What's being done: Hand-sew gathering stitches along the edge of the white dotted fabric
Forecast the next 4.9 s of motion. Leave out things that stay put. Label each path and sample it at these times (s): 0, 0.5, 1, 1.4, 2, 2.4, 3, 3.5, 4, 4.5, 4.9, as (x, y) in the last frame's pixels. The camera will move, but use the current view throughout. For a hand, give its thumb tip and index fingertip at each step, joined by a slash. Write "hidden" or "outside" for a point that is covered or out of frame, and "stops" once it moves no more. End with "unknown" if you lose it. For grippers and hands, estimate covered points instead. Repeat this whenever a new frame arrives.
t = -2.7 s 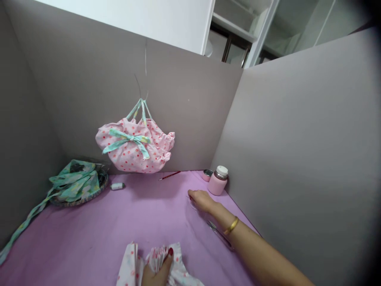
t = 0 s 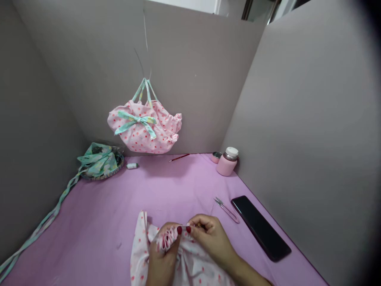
white fabric with pink dots: (182, 258) (178, 253) (179, 254) (178, 251) stops
left hand: (184, 228)/(183, 229) (185, 226)/(179, 237) (181, 226)/(180, 235) (179, 226)/(178, 233) (179, 224)/(180, 228) (178, 223)/(180, 222) (178, 224)/(179, 224) stops
right hand: (185, 227)/(187, 231) (181, 230)/(185, 231) (187, 222)/(188, 230) (192, 229)/(185, 234) (194, 230)/(182, 227) (194, 230)/(182, 227) (196, 232)/(184, 232) (195, 232)/(184, 234) (195, 231)/(182, 227) stops

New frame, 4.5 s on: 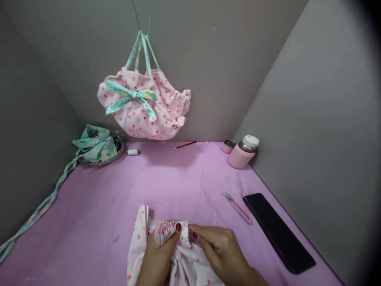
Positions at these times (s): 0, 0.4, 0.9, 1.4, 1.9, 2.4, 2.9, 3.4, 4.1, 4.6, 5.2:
sewing needle with white thread: (188, 226) (187, 225) (188, 228) (189, 228) (189, 230) (188, 229) (188, 229) (189, 229) (190, 231) (191, 234) (191, 238)
left hand: (182, 226)/(182, 224) (183, 225)/(182, 227) (184, 228)/(184, 233) (184, 228)/(183, 237) (183, 228)/(182, 235) (183, 230)/(183, 235) (183, 229)/(183, 236) (184, 230)/(185, 237) (186, 229)/(184, 236) (188, 234)/(184, 237) (189, 238)/(184, 240)
right hand: (200, 237)/(183, 229) (198, 235)/(185, 225) (194, 238)/(182, 228) (196, 238)/(182, 226) (196, 236)/(185, 232) (196, 237)/(183, 230) (197, 237)/(183, 230) (196, 237)/(182, 231) (195, 236)/(185, 235) (195, 238)/(185, 238) (195, 243)/(187, 242)

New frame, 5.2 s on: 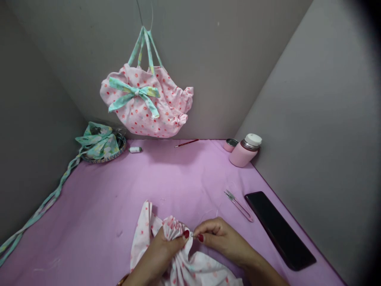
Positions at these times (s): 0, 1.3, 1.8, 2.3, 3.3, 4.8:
sewing needle with white thread: (193, 234) (192, 235) (190, 226) (194, 229) hidden hidden
right hand: (197, 238)/(189, 238) (196, 238)/(191, 239) (197, 237)/(186, 228) (196, 234)/(187, 233) (195, 233)/(182, 231) (193, 233)/(187, 237)

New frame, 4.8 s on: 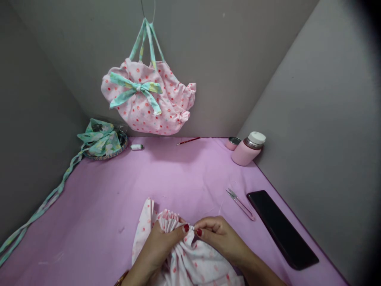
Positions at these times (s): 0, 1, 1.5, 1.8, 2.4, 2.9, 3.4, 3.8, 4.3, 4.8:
left hand: (190, 228)/(186, 228) (186, 232)/(189, 237) (185, 223)/(183, 230) (187, 224)/(184, 228) (191, 228)/(188, 232) (191, 227)/(187, 232) (187, 225)/(186, 232) (185, 225)/(185, 233) (182, 234)/(192, 237) (185, 224)/(186, 231)

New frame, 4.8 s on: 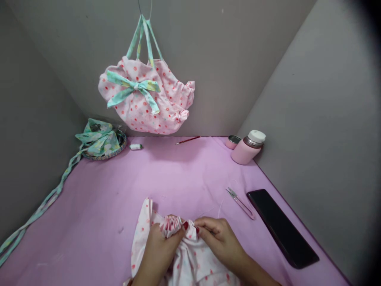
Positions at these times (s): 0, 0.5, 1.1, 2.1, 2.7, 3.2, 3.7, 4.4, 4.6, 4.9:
white fabric with pink dots: (183, 253) (183, 254) (183, 254) (188, 254) (184, 268) (185, 282) outside (182, 280) outside (182, 273)
sewing needle with white thread: hidden hidden hidden hidden hidden hidden (194, 252) (190, 230) (189, 239) (243, 206)
left hand: (185, 224)/(186, 231) (184, 223)/(184, 230) (188, 226)/(186, 229) (194, 229)/(192, 234) (188, 227)/(189, 232) (186, 240)/(189, 248) (186, 261)/(195, 257) (190, 235)/(189, 245) (190, 243)/(189, 255) (187, 228)/(187, 232)
right hand: (196, 229)/(187, 229) (195, 229)/(186, 231) (192, 230)/(188, 236) (193, 225)/(194, 228) (193, 229)/(190, 232) (196, 254)/(184, 252) (202, 257)/(193, 263) (194, 229)/(190, 240) (195, 235)/(190, 247) (252, 203)/(247, 203)

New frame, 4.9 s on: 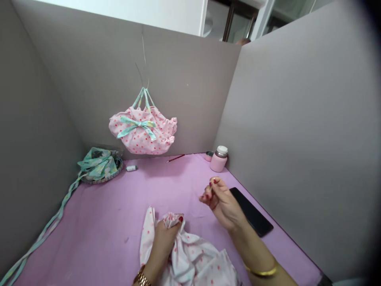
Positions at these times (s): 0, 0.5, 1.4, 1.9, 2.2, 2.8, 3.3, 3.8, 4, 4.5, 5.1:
white fabric with pink dots: (183, 253) (183, 251) (182, 249) (183, 250) (182, 250) (181, 246) (182, 246) (184, 257) (184, 263) (183, 272) outside
sewing needle with white thread: (210, 184) (219, 185) (236, 186) (271, 189) hidden hidden hidden hidden hidden hidden hidden
right hand: (212, 179)/(213, 183) (229, 183)/(230, 182) (236, 185)/(233, 190) (276, 192)/(273, 197) (213, 194)/(210, 196) (184, 208)/(186, 213) (188, 209)/(189, 213) (185, 216)/(185, 219) (182, 222)/(180, 223) (185, 253)/(184, 252) outside

